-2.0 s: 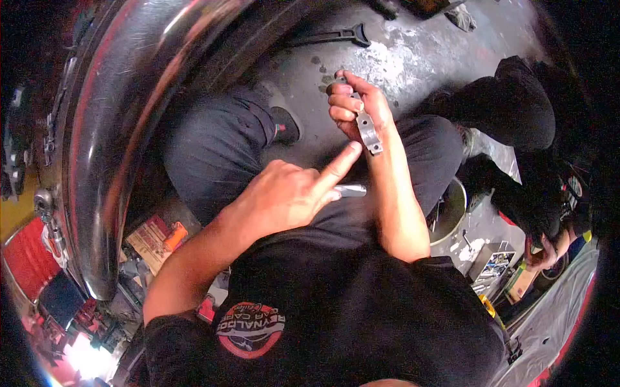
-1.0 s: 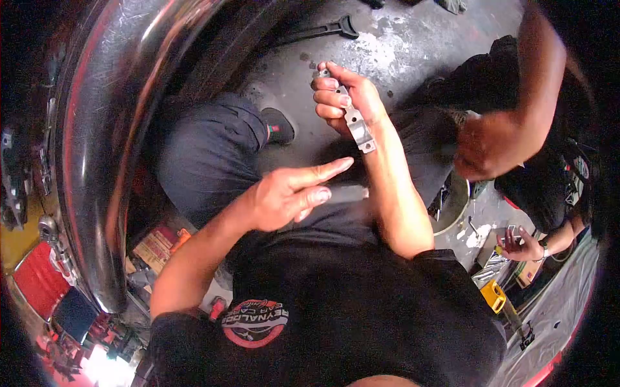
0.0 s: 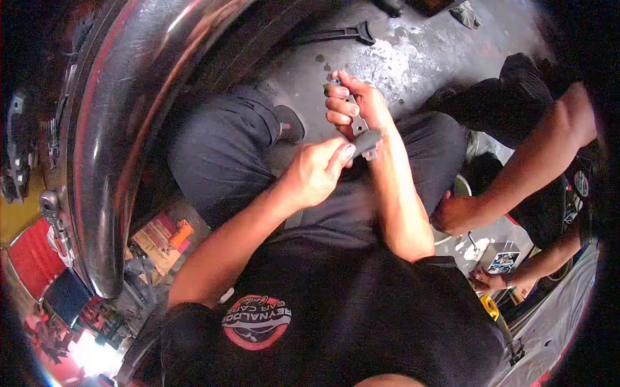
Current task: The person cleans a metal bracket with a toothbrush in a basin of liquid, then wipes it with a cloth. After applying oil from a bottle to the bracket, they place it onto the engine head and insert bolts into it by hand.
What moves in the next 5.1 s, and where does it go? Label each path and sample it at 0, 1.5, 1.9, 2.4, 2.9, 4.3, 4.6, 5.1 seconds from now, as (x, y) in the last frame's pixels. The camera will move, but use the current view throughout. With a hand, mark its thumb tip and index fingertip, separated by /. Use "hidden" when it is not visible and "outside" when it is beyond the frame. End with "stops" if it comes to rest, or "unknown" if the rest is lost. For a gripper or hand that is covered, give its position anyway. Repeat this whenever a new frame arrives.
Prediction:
silver metal bracket (camshaft cap): (355, 116) (324, 139) (325, 105) (352, 108) (358, 117) (364, 116) (376, 120) (378, 115)
dark gray sandpaper roll: (364, 143) hidden (312, 84) (333, 90) (350, 95) (356, 95) (310, 35) (375, 91)
left hand: (350, 153)/(342, 157) (268, 126)/(251, 124) (299, 99)/(288, 113) (274, 92)/(284, 118) (341, 109)/(319, 108) (346, 105)/(329, 107) (317, 49)/(298, 58) (363, 104)/(341, 104)
right hand: (343, 73)/(339, 76) (312, 157)/(318, 107) (325, 117)/(317, 91) (347, 128)/(339, 92) (353, 132)/(352, 103) (359, 126)/(358, 105) (374, 124)/(370, 116) (375, 128)/(374, 101)

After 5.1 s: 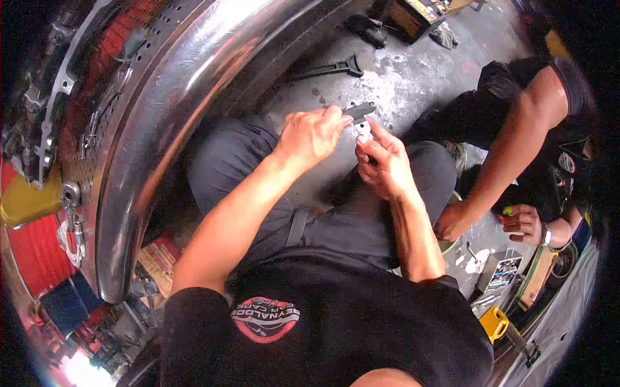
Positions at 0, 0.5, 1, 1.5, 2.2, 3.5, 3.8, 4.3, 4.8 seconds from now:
silver metal bracket (camshaft cap): (363, 131) (360, 132) (349, 136) (359, 133) (362, 131) (316, 151) stops
dark gray sandpaper roll: (358, 111) (342, 147) (341, 113) (360, 172) (361, 161) (306, 137) stops
left hand: (350, 122)/(332, 124) (326, 154)/(325, 173) (329, 125)/(315, 123) (340, 168)/(335, 195) (341, 172)/(326, 164) (302, 147)/(311, 154) stops
right hand: (361, 140)/(360, 121) (353, 149)/(354, 118) (344, 144)/(340, 123) (355, 132)/(350, 120) (377, 122)/(350, 127) unknown

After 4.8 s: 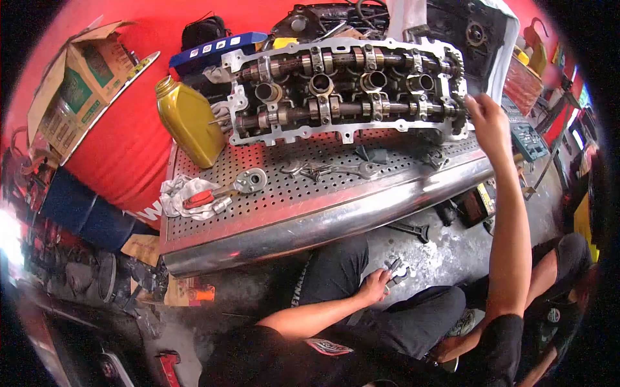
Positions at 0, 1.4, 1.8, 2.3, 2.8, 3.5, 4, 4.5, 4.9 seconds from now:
silver metal bracket (camshaft cap): (395, 279) (397, 274) (399, 274) (398, 276) (398, 277) (396, 280) (398, 278) (399, 279) (411, 272)
right hand: (468, 98)/(475, 104) (459, 53)/(466, 64) (464, 51)/(476, 60) (459, 49)/(478, 57) (458, 54)/(479, 56) (483, 59)/(505, 57) (518, 34)/(526, 32) (478, 243)/(476, 239) (402, 279)/(397, 285)

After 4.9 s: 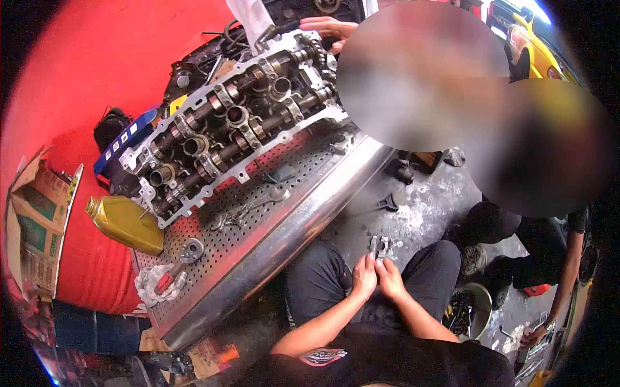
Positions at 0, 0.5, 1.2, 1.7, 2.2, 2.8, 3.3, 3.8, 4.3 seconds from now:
silver metal bracket (camshaft cap): (384, 252) (406, 243) (401, 253) (396, 255) (400, 259) (394, 261) (398, 255) stops
dark gray sandpaper roll: (373, 247) (385, 236) (396, 236) (391, 244) (395, 251) (371, 212) (394, 244) (379, 246) (392, 244)
left hand: (370, 254)/(373, 259) (378, 244)/(373, 241) (390, 243)/(382, 240) (385, 248)/(376, 254) (388, 251)/(382, 266) (368, 223)/(364, 225) (389, 248)/(380, 252) (373, 249)/(373, 263) (386, 249)/(379, 249)
right hand: (377, 263)/(376, 270) (406, 243)/(397, 243) (405, 246)/(398, 247) (395, 253)/(391, 255) (400, 258)/(396, 261) (394, 259)/(390, 259) (398, 254)/(395, 252) (398, 256)/(390, 245) (395, 254)/(391, 250)

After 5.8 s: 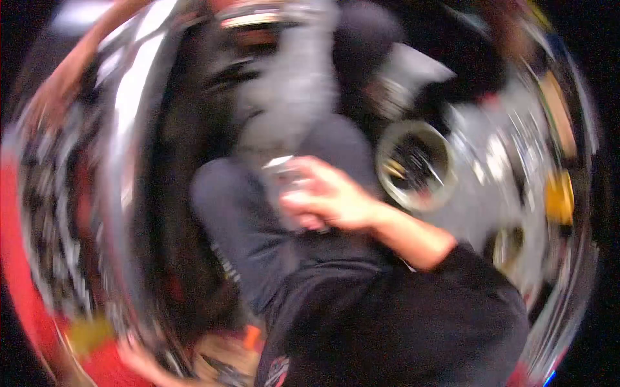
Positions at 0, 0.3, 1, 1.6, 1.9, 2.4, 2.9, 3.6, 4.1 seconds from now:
silver metal bracket (camshaft cap): (286, 179) (366, 187) (436, 197) (414, 193) (404, 191) (412, 187) hidden hidden (400, 177)
blue and white toothbrush: hidden hidden (445, 174) (438, 169) (431, 174) (415, 172) (406, 166) stops

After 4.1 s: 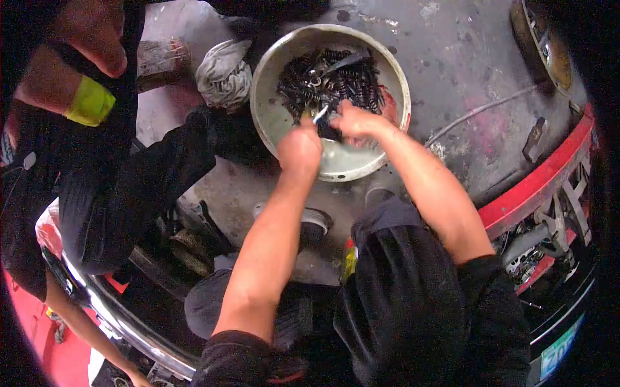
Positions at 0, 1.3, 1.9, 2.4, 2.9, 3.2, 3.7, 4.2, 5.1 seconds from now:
silver metal bracket (camshaft cap): (334, 117) (362, 116) (359, 122) (356, 121) (361, 118) (364, 117) (364, 117) (364, 117) (349, 114)
blue and white toothbrush: (318, 116) (320, 130) (338, 111) (333, 113) (325, 123) (309, 129) (313, 134) (333, 129) (339, 116)
yellow-handled tool: (307, 115) (307, 115) (307, 115) (307, 115) (307, 115) (307, 115) (318, 122) (303, 91) (303, 91)
left hand: (315, 139)/(312, 144) (307, 149)/(303, 157) (325, 125)/(321, 132) (324, 131)/(318, 142) (309, 130)/(303, 137) (295, 142)/(290, 150) (300, 151)/(287, 159) (315, 137)/(310, 139) (334, 137)/(336, 137)
right hand: (341, 127)/(344, 127) (360, 96)/(349, 94) (351, 108)/(343, 112) (348, 108)/(342, 112) (342, 119)/(343, 120) (328, 125)/(326, 115) (331, 129)/(330, 125) (365, 83)/(362, 88) (367, 117)/(368, 110)

